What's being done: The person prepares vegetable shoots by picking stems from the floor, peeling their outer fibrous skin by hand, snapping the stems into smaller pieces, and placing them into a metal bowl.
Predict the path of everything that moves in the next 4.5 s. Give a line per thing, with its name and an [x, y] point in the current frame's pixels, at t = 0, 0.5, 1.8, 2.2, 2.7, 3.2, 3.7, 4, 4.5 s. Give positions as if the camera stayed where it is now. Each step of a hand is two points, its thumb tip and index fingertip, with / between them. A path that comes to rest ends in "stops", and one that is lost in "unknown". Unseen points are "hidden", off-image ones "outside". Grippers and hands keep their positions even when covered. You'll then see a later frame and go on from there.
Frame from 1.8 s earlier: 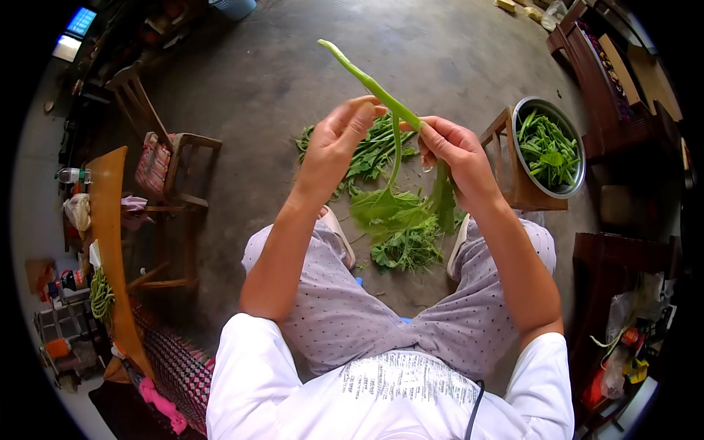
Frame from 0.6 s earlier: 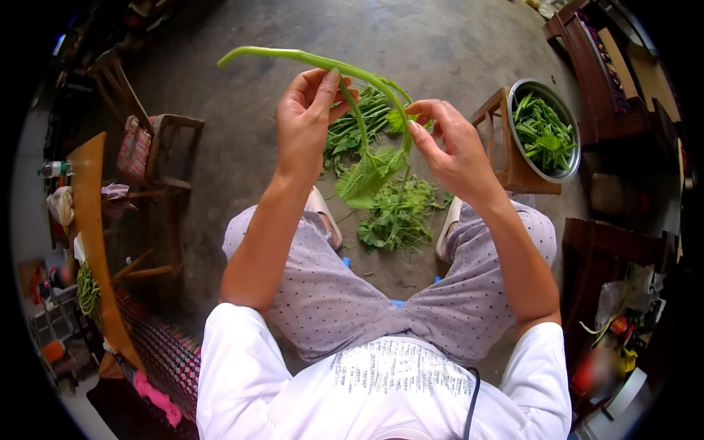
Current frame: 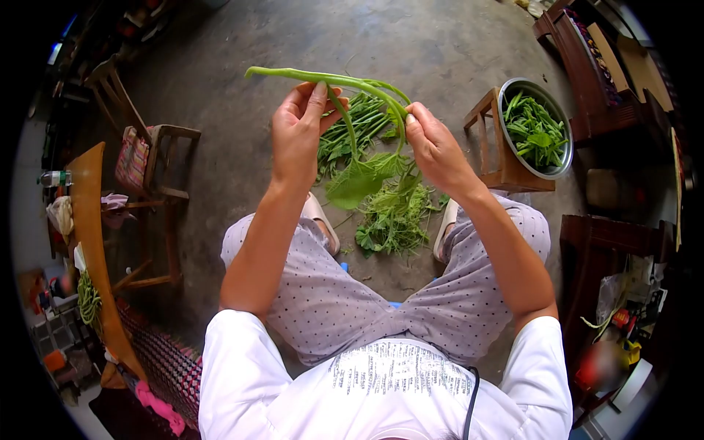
pale green leafy vine shoot: [368, 88] [370, 87] [403, 115] [409, 122] [407, 119] [413, 118] [405, 117] [381, 128] [401, 143]
left hand: [321, 85]/[332, 84] [320, 84]/[330, 85] [359, 93]/[364, 91] [390, 124]/[396, 107] [395, 125]/[398, 112] [393, 129]/[399, 114] [395, 124]/[392, 114] [386, 124]/[384, 112] [406, 136]/[405, 129]
right hand: [407, 119]/[405, 124] [410, 112]/[404, 117] [420, 116]/[392, 110] [423, 122]/[406, 124] [413, 125]/[409, 119] [419, 115]/[409, 108] [416, 115]/[406, 95] [429, 119]/[419, 104] [431, 102]/[421, 94]

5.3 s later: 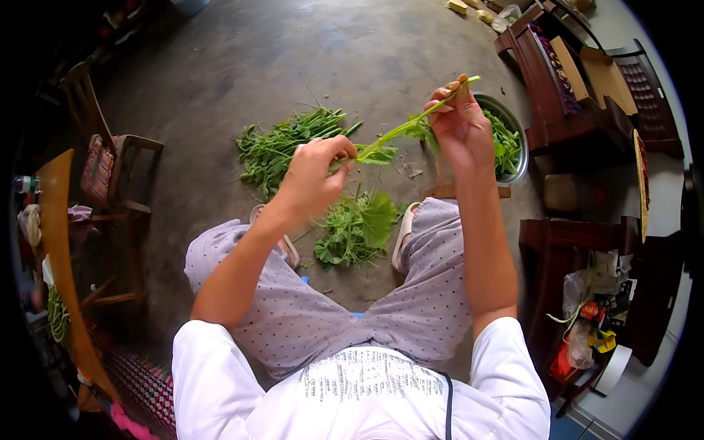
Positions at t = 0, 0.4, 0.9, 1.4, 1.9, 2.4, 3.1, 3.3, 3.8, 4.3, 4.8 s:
pale green leafy vine shoot: [347, 165] [336, 152] [346, 257] stops
thin leaf stalk: [429, 112] [489, 111] [494, 149] stops
long green vine shoot: hidden hidden hidden hidden [363, 164] [374, 129] [350, 149] [347, 150] [347, 154] [346, 151] [339, 154]
peeled fiber strands: hidden hidden hidden hidden hidden hidden hidden hidden hidden [356, 148] [486, 81]
left hand: [350, 164]/[350, 155] [328, 148]/[329, 141] [351, 226]/[358, 202] [329, 176]/[334, 165] [365, 156]/[367, 160] [363, 110]/[368, 100] [341, 144]/[350, 140] [342, 145]/[349, 144] [347, 150]/[347, 153] [344, 149]/[349, 149] [333, 152]/[343, 152]
right hand: [464, 91]/[462, 77] [537, 98]/[534, 86] [404, 205]/[396, 197] [426, 178]/[413, 164] [422, 168]/[422, 162] [386, 160]/[376, 164] [366, 156]/[363, 148] [364, 156]/[362, 147] [360, 166]/[359, 159] [367, 156]/[369, 149] [540, 104]/[527, 88]

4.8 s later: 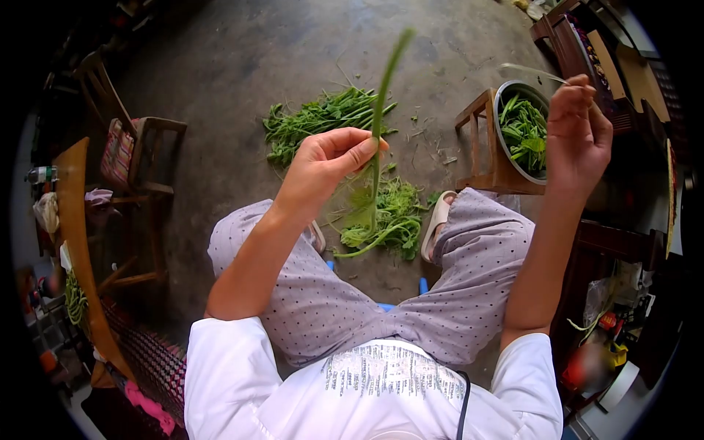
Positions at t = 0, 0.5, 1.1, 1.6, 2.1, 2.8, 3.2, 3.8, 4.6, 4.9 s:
long green vine shoot: [376, 143] [385, 142] [385, 143] [387, 143] [378, 138] [367, 136] [378, 141] [377, 144] [335, 127] [365, 138]
peeled fiber strands: [541, 74] hidden hidden hidden hidden hidden hidden hidden [547, 100] [449, 126]
right hand: [597, 107]/[585, 87] [407, 155]/[404, 145] [402, 154]/[400, 144] [398, 157]/[401, 151] [408, 140]/[416, 135] [435, 149]/[433, 138] [400, 156]/[399, 146] [396, 161]/[401, 152] [594, 110]/[585, 98] [399, 157]/[402, 145]

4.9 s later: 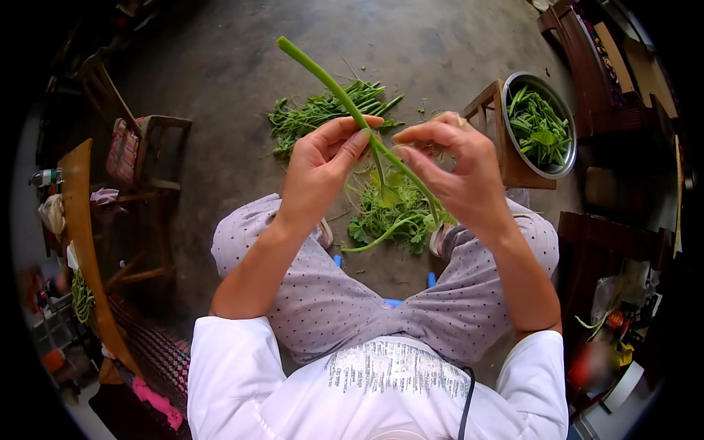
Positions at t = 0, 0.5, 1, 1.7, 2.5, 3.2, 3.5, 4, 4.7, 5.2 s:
long green vine shoot: [368, 132] [376, 139] [382, 143] [375, 148] [377, 175] [383, 158] [386, 161] [389, 155] [386, 154] [361, 148]
peeled fiber strands: [456, 120] [442, 118] [440, 121] [417, 129] [571, 92] hidden hidden hidden [434, 181] [521, 101]
left hand: [366, 133]/[377, 121] [373, 141]/[381, 123] [378, 149]/[377, 115] [367, 154]/[374, 123] [366, 182]/[381, 153] [374, 162]/[380, 130] [377, 166]/[383, 135] [387, 160]/[388, 152] [378, 154]/[387, 153] [349, 152]/[359, 156]
right hand: [404, 152]/[407, 139] [394, 150]/[398, 143] [395, 153]/[398, 147] [427, 129]/[418, 131] [583, 98]/[569, 88] [395, 165]/[392, 161] [394, 167]/[396, 167] [395, 168]/[405, 161] [416, 147]/[398, 161] [565, 91]/[550, 70]

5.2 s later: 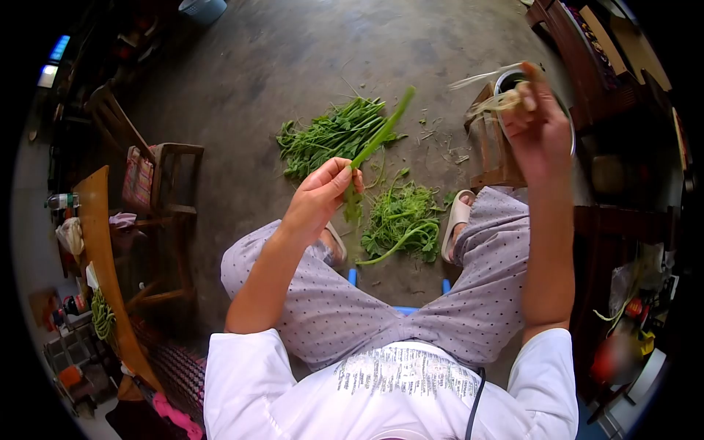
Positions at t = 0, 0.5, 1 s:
peeled fiber strands: [497, 99] [399, 155] [378, 150]
left hand: [345, 167]/[355, 170] [333, 161]/[344, 154] [334, 156]/[342, 151]
right hand: [538, 81]/[520, 64] [377, 184]/[389, 171] [376, 179]/[384, 169]

